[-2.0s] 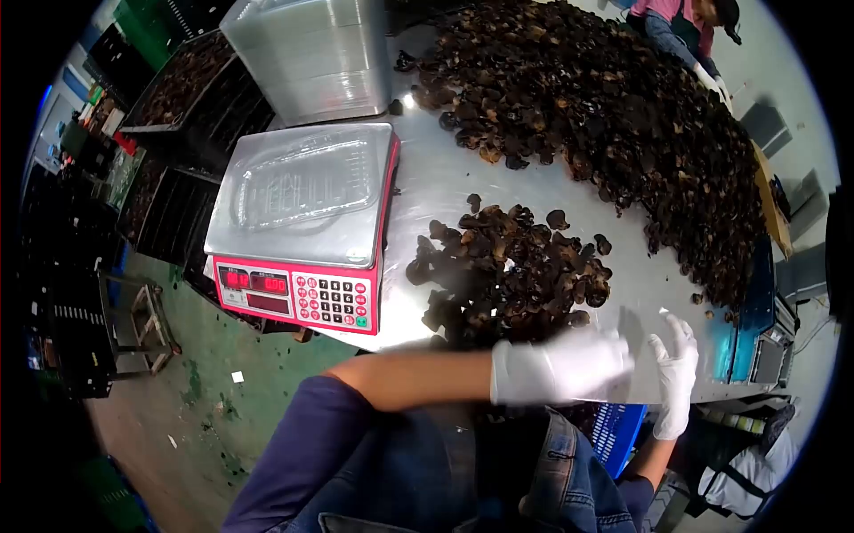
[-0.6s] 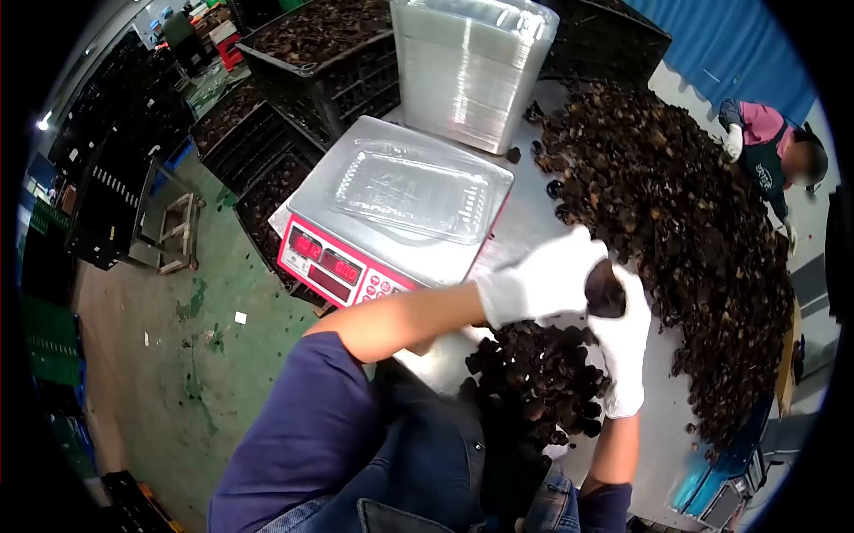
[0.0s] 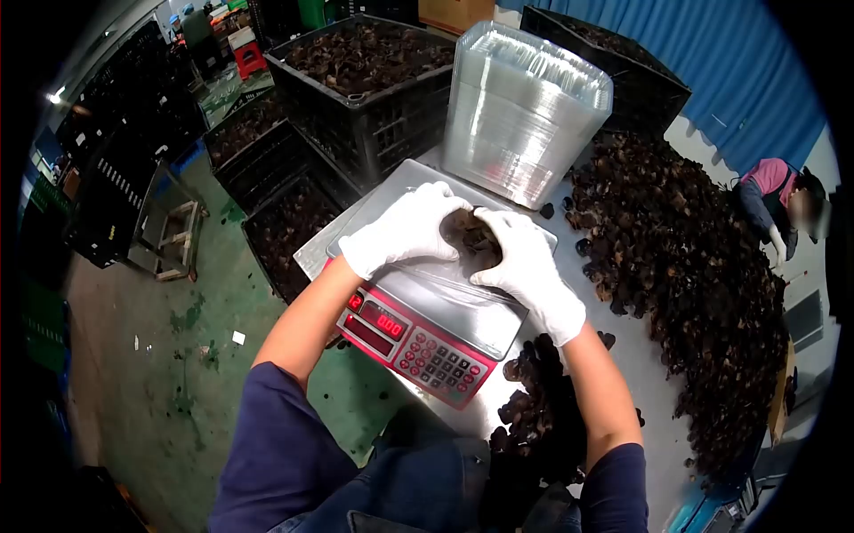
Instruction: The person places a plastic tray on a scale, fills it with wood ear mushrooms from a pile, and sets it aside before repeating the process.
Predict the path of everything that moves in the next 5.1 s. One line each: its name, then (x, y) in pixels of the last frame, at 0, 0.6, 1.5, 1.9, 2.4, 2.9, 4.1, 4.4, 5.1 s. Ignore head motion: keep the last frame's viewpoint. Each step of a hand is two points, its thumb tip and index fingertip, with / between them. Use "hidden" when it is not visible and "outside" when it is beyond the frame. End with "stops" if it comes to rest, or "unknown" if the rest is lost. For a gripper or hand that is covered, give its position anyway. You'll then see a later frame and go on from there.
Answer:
left hand: (451, 257)/(461, 211) (431, 256)/(433, 172) (419, 226)/(421, 194) (526, 401)/(541, 373) (547, 365)/(544, 362) (471, 253)/(481, 241) (528, 399)/(532, 387) (540, 398)/(545, 387) (412, 222)/(390, 194)
right hand: (479, 275)/(479, 214) (545, 264)/(559, 222) (534, 382)/(533, 363) (545, 384)/(540, 349) (563, 378)/(562, 357) (554, 248)/(554, 244) (559, 316)/(565, 306) (565, 296)/(566, 293) (580, 239)/(552, 232)

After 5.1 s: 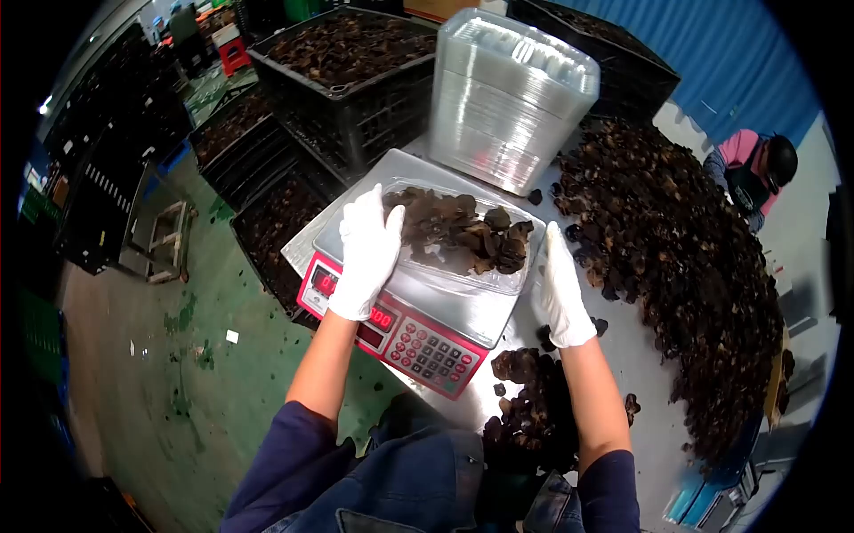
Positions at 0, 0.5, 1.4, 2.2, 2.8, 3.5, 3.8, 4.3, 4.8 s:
clear plastic tray: (458, 232) (598, 319) (658, 486) (668, 512) hidden hidden hidden hidden hidden
clear plastic tray: hidden hidden (531, 48) (449, 243) stops
handful of wood ear mushrooms: (458, 228) (601, 315) (659, 487) (671, 512) hidden hidden hidden hidden hidden
handful of wood ear mushrooms: hidden hidden (565, 406) (565, 406) (565, 406) (573, 406) (577, 405) (605, 395) (470, 215)
left hand: (398, 212)/(376, 184) (542, 291)/(534, 247) (526, 61)/(530, 60) (463, 285)/(475, 281) (584, 344)/(588, 344) (548, 430)/(592, 357) (576, 418)/(595, 381) (599, 392)/(615, 371) (469, 249)/(474, 204)
right hand: (569, 225)/(540, 218) (651, 331)/(628, 320) (661, 524)/(659, 515) (614, 427)/(643, 406) (642, 460)/(657, 447) (572, 450)/(623, 389) (579, 421)/(603, 386) (618, 386)/(621, 377) (469, 248)/(485, 202)

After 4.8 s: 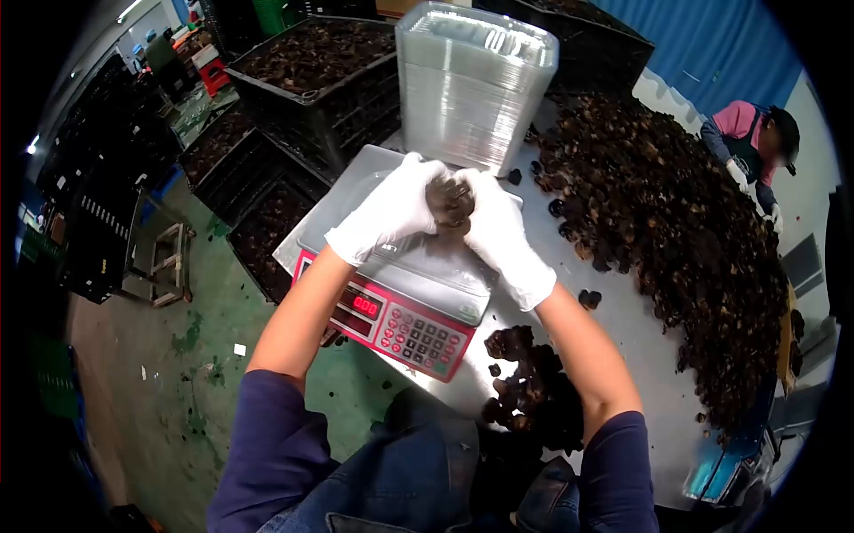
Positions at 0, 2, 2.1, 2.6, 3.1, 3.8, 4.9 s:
clear plastic tray: (427, 227) (427, 227) (427, 227) (427, 227) (427, 227) (427, 227) (635, 338)
handful of wood ear mushrooms: (450, 201) (442, 223) (442, 223) (442, 223) (442, 223) (442, 223) (631, 334)
left hand: (446, 232)/(447, 188) (523, 282)/(530, 269) (427, 227)/(429, 211) (519, 340)/(533, 312) (539, 333)/(543, 325) (354, 190)/(355, 170) (585, 238)/(574, 188)
right hand: (446, 231)/(457, 185) (565, 279)/(567, 254) (534, 246)/(534, 218) (555, 266)/(558, 247) (571, 293)/(570, 280) (527, 242)/(535, 216) (687, 366)/(676, 351)

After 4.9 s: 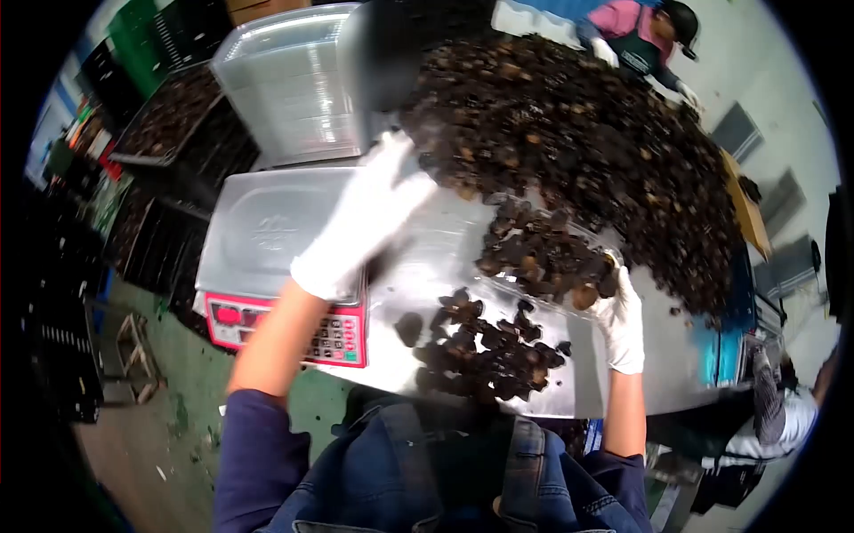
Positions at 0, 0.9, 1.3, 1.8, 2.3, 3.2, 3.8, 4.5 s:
clear plastic tray: (547, 259) (660, 353) stops
clear plastic tray: hidden hidden (271, 185) (295, 221) stops
handful of wood ear mushrooms: (547, 256) (660, 353) stops
handful of wood ear mushrooms: (496, 349) (496, 349) (496, 349) (498, 350) (511, 326) (277, 208) (266, 210) (205, 234)
left hand: (420, 178)/(399, 136) (262, 35)/(268, 31) (260, 213)/(272, 203) (471, 378)/(479, 299) (501, 337)/(505, 303) (286, 255)/(252, 188) (298, 247)/(245, 190) (168, 218)/(159, 202)
right hand: (624, 267)/(605, 256) (692, 380)/(689, 376) (529, 404)/(585, 354) (497, 387)/(529, 312) (503, 348)/(514, 309) (310, 245)/(299, 171) (304, 241)/(301, 179) (365, 174)/(377, 149)

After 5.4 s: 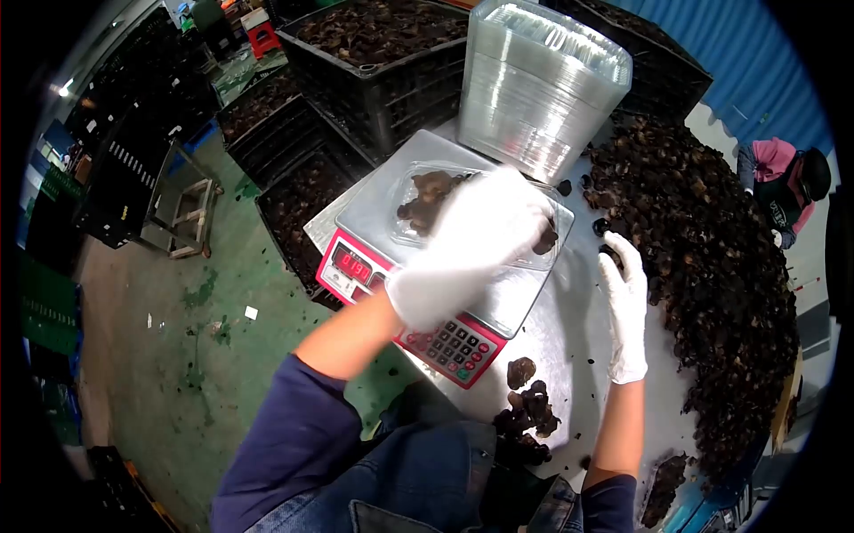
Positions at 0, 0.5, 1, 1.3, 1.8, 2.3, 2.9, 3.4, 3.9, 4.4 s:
clear plastic tray: (470, 216) (470, 216) (482, 217) (542, 250) (636, 460) (618, 503) (630, 497) stops
clear plastic tray: hidden hidden hidden hidden hidden hidden hidden (478, 181) (470, 221) (470, 221)
handful of wood ear mushrooms: (447, 204) (447, 204) (489, 216) (560, 254) (644, 461) (619, 503) (630, 497) stops
left hand: (531, 234)/(540, 219) (543, 378)/(554, 363) (417, 194)/(390, 173) (485, 231)/(461, 195) (597, 155)/(606, 114) (534, 29)/(536, 27) (569, 29)/(556, 30) (466, 215)/(493, 207) (508, 437)/(561, 369) (512, 428)/(563, 378)
right hand: (603, 258)/(608, 237) (604, 273)/(606, 253) (568, 210)/(569, 207) (621, 258)/(606, 243) (651, 501)/(661, 488) outside/(621, 524) (583, 463)/(601, 451) (586, 389)/(628, 361) (550, 435)/(566, 422) (524, 427)/(553, 400)

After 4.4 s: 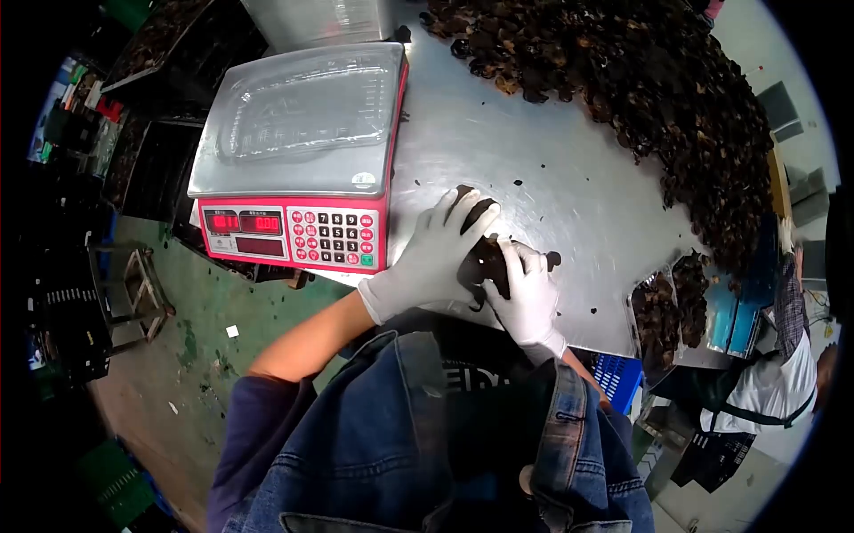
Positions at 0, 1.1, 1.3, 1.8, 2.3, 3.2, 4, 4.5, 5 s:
clear plastic tray: (655, 321) (655, 321) (655, 321) (655, 321) (655, 321) (655, 321) (655, 321) (655, 321) (669, 332)
handful of wood ear mushrooms: (486, 260) (283, 100) stops
left hand: (475, 293)/(495, 210) (265, 121)/(258, 73) (267, 124)/(261, 57) (477, 267)/(479, 243) (450, 186)/(448, 176) (390, 203)/(388, 173) (335, 118)/(329, 79) (512, 266)/(522, 207) (567, 330)/(583, 284)
right hand: (490, 286)/(501, 241) (299, 116)/(301, 58) (461, 130)/(463, 104) (539, 270)/(534, 247) (478, 213)/(475, 183) (411, 100)/(412, 65) (407, 181)/(434, 129) (622, 418)/(623, 415) (672, 375)/(659, 374)

